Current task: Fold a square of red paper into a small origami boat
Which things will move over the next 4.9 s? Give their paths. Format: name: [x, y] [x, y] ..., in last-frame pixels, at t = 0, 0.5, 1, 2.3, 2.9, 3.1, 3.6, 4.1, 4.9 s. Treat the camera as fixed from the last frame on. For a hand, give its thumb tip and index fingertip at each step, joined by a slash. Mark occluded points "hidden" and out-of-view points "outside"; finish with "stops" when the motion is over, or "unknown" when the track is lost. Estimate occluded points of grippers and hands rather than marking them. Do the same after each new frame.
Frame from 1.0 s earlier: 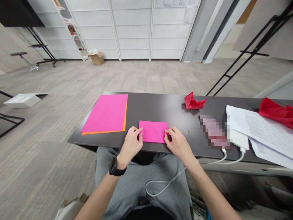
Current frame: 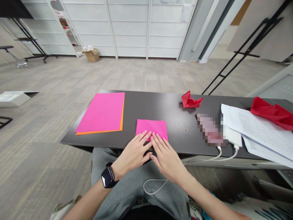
folded pink paper: [152, 130] [153, 131] [152, 134] [151, 142] [153, 138] [154, 136] [159, 135] stops
left hand: [151, 153]/[155, 140] [147, 153]/[152, 139] [136, 155]/[145, 143] [140, 152]/[146, 147] [141, 146]/[142, 139] [143, 144]/[144, 138] [146, 144]/[149, 140] [143, 144]/[148, 142] [151, 162]/[155, 149]
right hand: [152, 155]/[151, 139] [165, 157]/[159, 142] [171, 155]/[162, 144] [164, 153]/[154, 147] [156, 158]/[153, 146] [160, 150]/[154, 148] [157, 150]/[154, 144] [180, 144]/[177, 144] [163, 159]/[156, 148]

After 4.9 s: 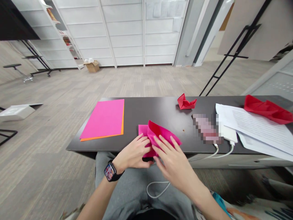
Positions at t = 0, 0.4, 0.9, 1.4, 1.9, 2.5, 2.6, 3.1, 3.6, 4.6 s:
folded pink paper: [159, 136] [163, 134] [160, 139] [156, 134] [155, 132] [154, 130] [154, 130] [154, 129] [153, 128] [156, 132]
left hand: [152, 163]/[155, 150] [156, 160]/[157, 146] [154, 163]/[157, 141] [150, 148]/[154, 145] [153, 142]/[152, 137] [152, 139]/[152, 138] [151, 139]/[151, 138] [144, 143]/[147, 139] [152, 148]/[155, 139] [146, 157]/[150, 147]
right hand: [162, 158]/[154, 148] [163, 154]/[156, 143] [168, 140]/[160, 130] [166, 156]/[160, 139] [168, 145]/[161, 137] [167, 143]/[160, 138] [167, 143]/[160, 138] [167, 144]/[160, 139] [168, 144]/[160, 140] [167, 147]/[160, 140]

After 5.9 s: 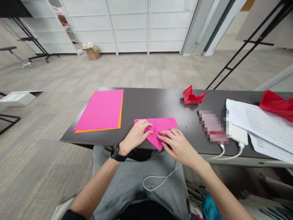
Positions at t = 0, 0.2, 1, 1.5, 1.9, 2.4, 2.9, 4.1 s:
left hand: [152, 131]/[153, 128] [152, 131]/[153, 128] [154, 155]/[160, 145] [155, 159]/[159, 144] [147, 145]/[147, 129] [147, 130]/[148, 128] [150, 130]/[150, 117] [148, 134]/[150, 131]
right hand: [163, 143]/[157, 138] [163, 143]/[156, 138] [163, 142]/[153, 133] [162, 142]/[153, 133] [161, 142]/[153, 133] [161, 139]/[153, 133] [163, 127]/[161, 113] [167, 136]/[161, 130]

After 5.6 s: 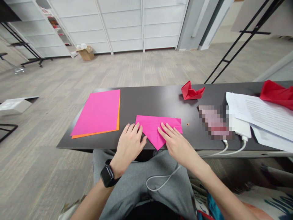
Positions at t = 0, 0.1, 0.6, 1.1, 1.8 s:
left hand: [146, 136]/[144, 126] [152, 137]/[151, 126] [156, 140]/[154, 126] [149, 140]/[144, 126] [142, 128]/[143, 127]
right hand: [169, 140]/[158, 129] [169, 139]/[158, 129] [170, 139]/[166, 127] [174, 136]/[167, 127] [177, 130]/[174, 131]

